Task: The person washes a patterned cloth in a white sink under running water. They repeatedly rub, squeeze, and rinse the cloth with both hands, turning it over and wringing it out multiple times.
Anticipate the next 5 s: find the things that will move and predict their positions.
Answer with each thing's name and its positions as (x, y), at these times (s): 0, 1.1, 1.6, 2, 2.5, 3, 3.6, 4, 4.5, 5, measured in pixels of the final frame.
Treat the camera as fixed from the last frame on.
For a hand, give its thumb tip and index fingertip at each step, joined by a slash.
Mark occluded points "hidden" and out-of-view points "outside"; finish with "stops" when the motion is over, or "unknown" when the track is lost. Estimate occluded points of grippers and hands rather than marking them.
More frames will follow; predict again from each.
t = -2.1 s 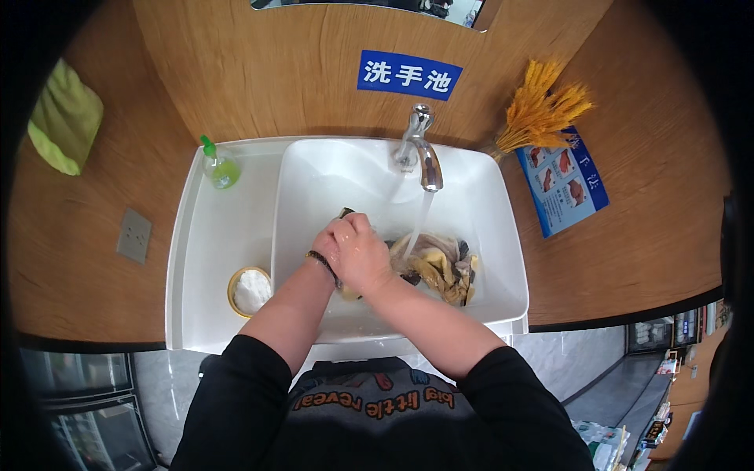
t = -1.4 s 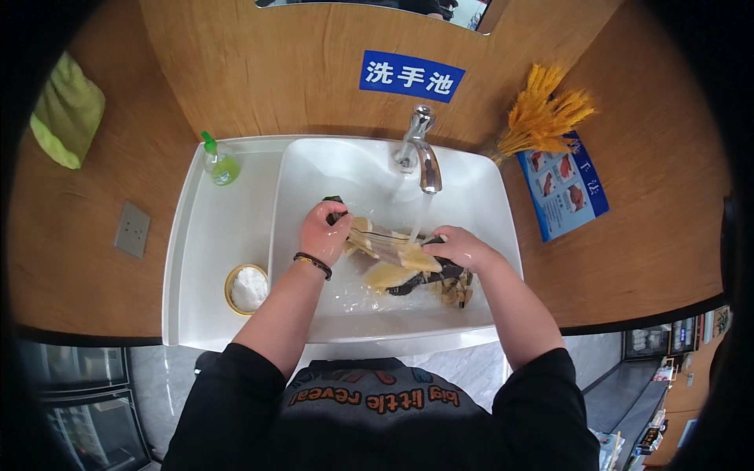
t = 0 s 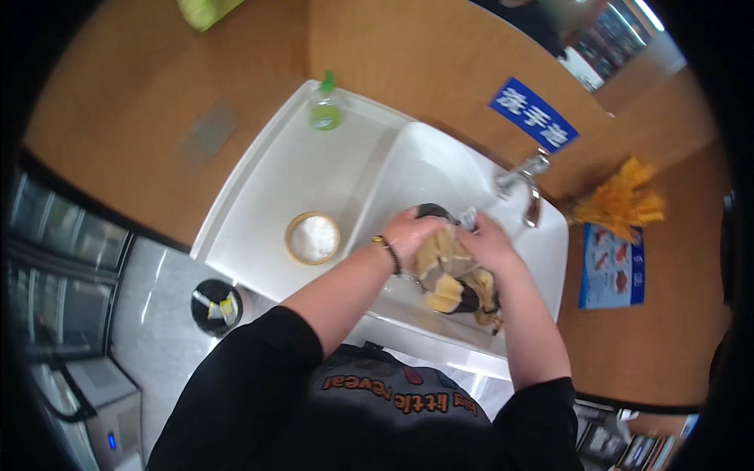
yellow, gray and black patterned cloth: (451, 271) (457, 299) (460, 278) (455, 272) (475, 284) (471, 281) (477, 280) (466, 279) (473, 281) (467, 280)
left hand: (442, 222)/(443, 221) (461, 247)/(465, 233) (420, 207)/(442, 209) (427, 208)/(451, 218) (417, 201)/(430, 221) (414, 201)/(429, 215) (429, 203)/(443, 214) (420, 210)/(430, 221) (430, 210)/(442, 222) (417, 211)/(429, 221)
right hand: (457, 226)/(463, 221) (331, 215)/(330, 211) (445, 228)/(448, 213) (459, 223)/(466, 206) (425, 224)/(433, 224) (416, 208)/(419, 219) (423, 202)/(425, 209) (412, 208)/(417, 214) (424, 205)/(429, 210) (410, 213)/(414, 217)

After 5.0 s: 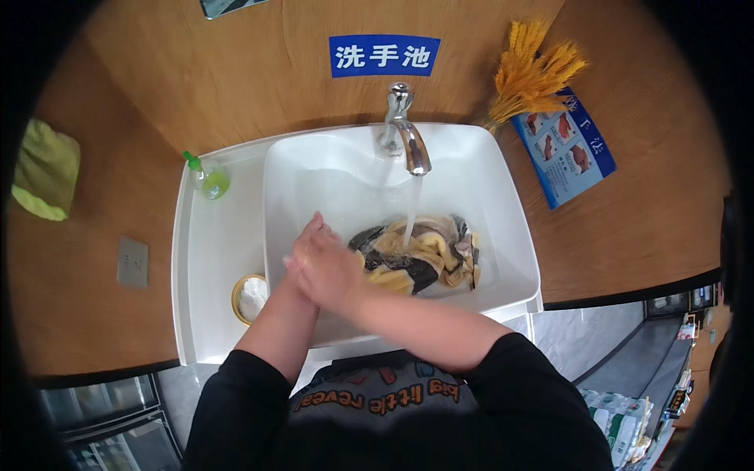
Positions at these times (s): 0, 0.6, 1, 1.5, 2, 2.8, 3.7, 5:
yellow, gray and black patterned cloth: (410, 254) (410, 254) (417, 251) (386, 262) (374, 256) (411, 247) (414, 253) (400, 250)
left hand: (327, 220)/(343, 221) (321, 211)/(337, 218) (328, 211)/(343, 213) (338, 207)/(368, 213) (291, 197)/(313, 190) (323, 207)/(339, 215) (329, 208)/(350, 216) (312, 207)/(329, 211)
right hand: (315, 228)/(325, 227) (308, 236)/(320, 225) (316, 229)/(324, 223) (331, 176)/(344, 186) (350, 243)/(349, 223) (323, 227)/(330, 218) (323, 211)/(335, 206) (301, 247)/(313, 240)

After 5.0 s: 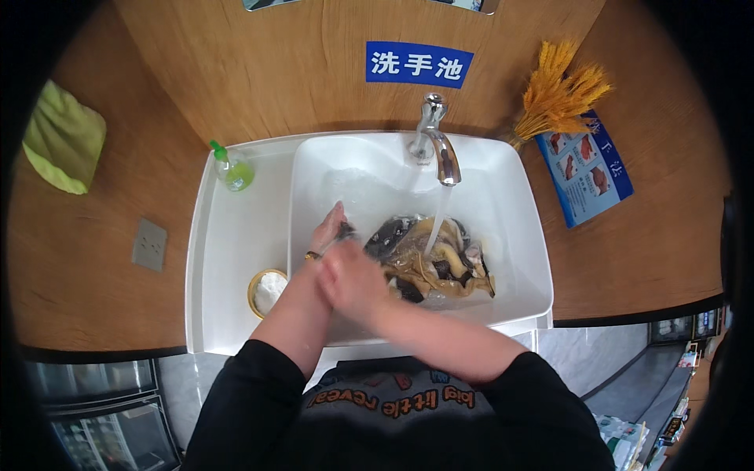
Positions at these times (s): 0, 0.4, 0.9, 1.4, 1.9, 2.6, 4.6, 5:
yellow, gray and black patterned cloth: (424, 257) (425, 256) (432, 254) (422, 256) (393, 259) (396, 257) (426, 259) (419, 257)
left hand: (341, 207)/(356, 212) (350, 206)/(368, 209) (365, 199)/(382, 204) (330, 207)/(346, 210) (330, 182)/(346, 203) (346, 225)/(355, 207) (354, 211)/(372, 214) (351, 209)/(371, 215)
right hand: (328, 244)/(341, 238) (334, 237)/(341, 232) (364, 199)/(373, 201) (324, 241)/(335, 237) (374, 218)/(373, 195) (409, 219)/(408, 199) (343, 226)/(355, 210) (333, 257)/(340, 234)

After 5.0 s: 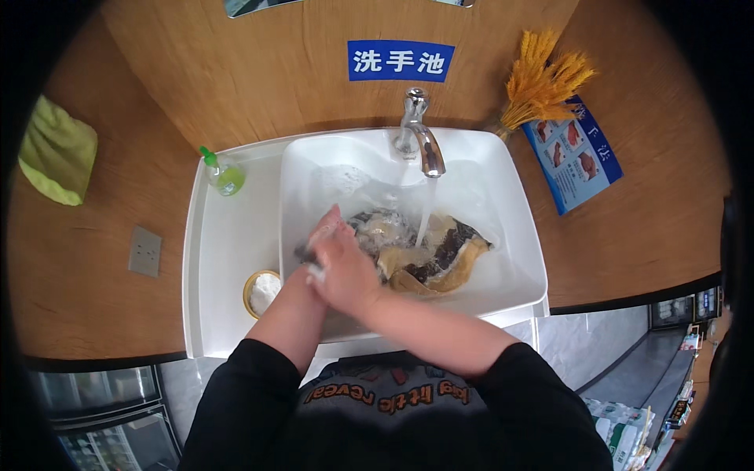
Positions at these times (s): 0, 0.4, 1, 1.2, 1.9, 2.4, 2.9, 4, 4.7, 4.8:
yellow, gray and black patterned cloth: (410, 251) (397, 256) (376, 274) (370, 275) (390, 268) (398, 264) (398, 253) (399, 250) (397, 243) (399, 244)
left hand: (341, 207)/(361, 212) (346, 204)/(363, 210) (349, 207)/(361, 215) (347, 206)/(362, 211) (365, 209)/(380, 220) (388, 237)/(375, 228) (385, 236)/(376, 220) (352, 197)/(366, 198) (373, 202)/(369, 203) (377, 212)/(364, 202)
right hand: (325, 254)/(331, 232) (396, 223)/(406, 210) (343, 241)/(347, 225) (349, 230)/(352, 210) (382, 209)/(394, 210) (433, 213)/(443, 218) (427, 214)/(432, 207) (338, 242)/(334, 231) (439, 191)/(448, 195) (450, 191)/(458, 196)

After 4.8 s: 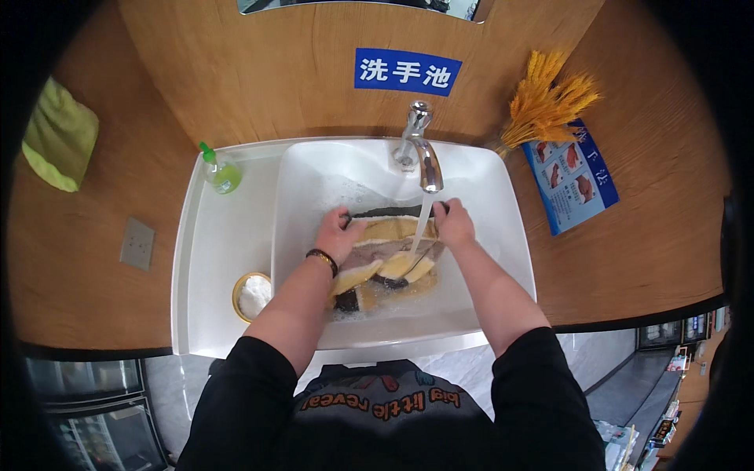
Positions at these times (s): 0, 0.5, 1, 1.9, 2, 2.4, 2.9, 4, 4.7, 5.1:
yellow, gray and black patterned cloth: (384, 256) (382, 264) (369, 251) (383, 264) (383, 264) (388, 265) (372, 281) (370, 277) (377, 258) (367, 261)
left hand: (364, 223)/(351, 212) (368, 261)/(361, 229) (355, 215)/(366, 197) (360, 242)/(360, 231) (362, 239)/(364, 232) (331, 198)/(358, 202) (353, 216)/(361, 219) (337, 207)/(353, 211) (330, 215)/(347, 214) (322, 205)/(348, 209)
right hand: (438, 204)/(445, 209) (410, 258)/(414, 247) (356, 208)/(356, 182) (417, 247)/(420, 229) (424, 240)/(425, 227) (332, 239)/(328, 222) (351, 220)/(358, 214) (331, 224)/(341, 222) (304, 250)/(321, 245) (399, 218)/(408, 214)

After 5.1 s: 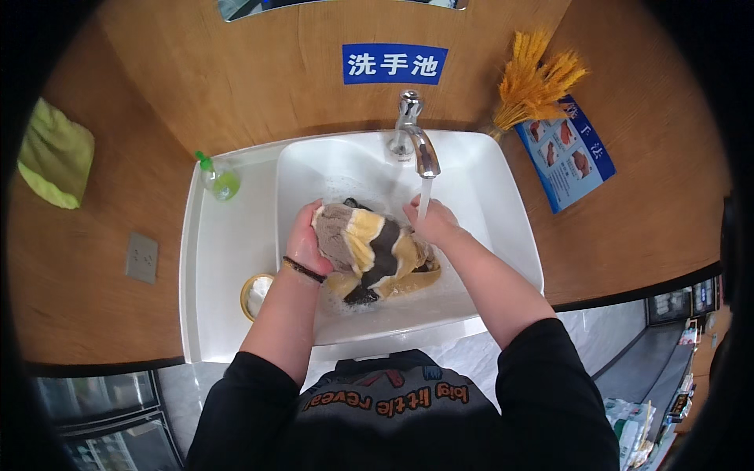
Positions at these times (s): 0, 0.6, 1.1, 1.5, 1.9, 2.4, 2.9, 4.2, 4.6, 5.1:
yellow, gray and black patterned cloth: (372, 252) (364, 268) (366, 265) (366, 266) (366, 266) (387, 246) (423, 243) (401, 262) (401, 265) (382, 261)
left hand: (324, 200)/(350, 202) (327, 203)/(346, 208) (334, 204)/(350, 211) (333, 205)/(347, 210) (336, 202)/(351, 209) (370, 191)/(362, 183) (423, 208)/(432, 202) (398, 205)/(412, 214) (405, 202)/(418, 206) (400, 212)/(409, 216)
right hand: (401, 207)/(410, 204) (395, 275)/(403, 275) (404, 254)/(407, 244) (406, 238)/(411, 234) (399, 268)/(406, 252) (412, 226)/(410, 216) (463, 221)/(450, 218) (404, 201)/(410, 200) (405, 205)/(410, 202) (386, 229)/(392, 221)

